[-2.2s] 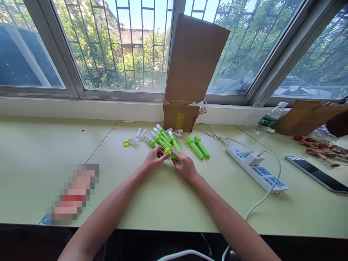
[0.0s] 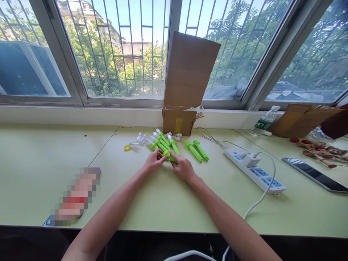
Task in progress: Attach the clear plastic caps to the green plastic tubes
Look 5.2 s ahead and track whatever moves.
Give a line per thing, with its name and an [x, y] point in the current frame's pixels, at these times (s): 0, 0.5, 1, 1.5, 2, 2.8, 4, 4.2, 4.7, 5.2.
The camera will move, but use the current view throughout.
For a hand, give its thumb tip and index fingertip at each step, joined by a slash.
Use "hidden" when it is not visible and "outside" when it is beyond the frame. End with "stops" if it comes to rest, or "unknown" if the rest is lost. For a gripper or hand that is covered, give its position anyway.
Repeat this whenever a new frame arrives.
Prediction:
left hand: [169, 157]/[165, 157] [169, 157]/[165, 157] [169, 156]/[165, 156] [167, 155]/[166, 155] [163, 156]/[162, 157] stops

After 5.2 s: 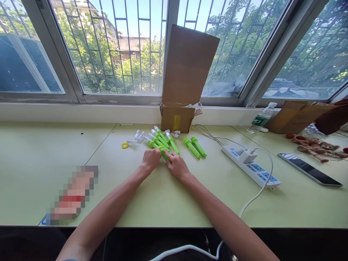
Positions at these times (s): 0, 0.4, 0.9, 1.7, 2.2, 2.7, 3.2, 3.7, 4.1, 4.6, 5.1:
left hand: [158, 154]/[157, 155] [160, 151]/[157, 154] [159, 152]/[158, 151] [158, 151]/[156, 152] [157, 151]/[157, 151] [157, 152]/[155, 153] [156, 152]/[155, 152] [162, 153]/[160, 155] [161, 150]/[159, 152] [162, 150]/[160, 147] [161, 150]/[160, 149]

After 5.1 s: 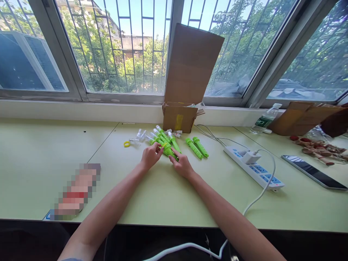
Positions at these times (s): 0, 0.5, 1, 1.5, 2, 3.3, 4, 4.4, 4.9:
left hand: [164, 149]/[162, 148] [164, 149]/[161, 150] [164, 150]/[163, 148] [169, 153]/[165, 146] stops
right hand: [170, 157]/[170, 147] [170, 158]/[170, 148] [171, 157]/[171, 149] [172, 156]/[171, 148] [171, 157]/[171, 149] [170, 159]/[171, 149] [170, 157]/[170, 152] stops

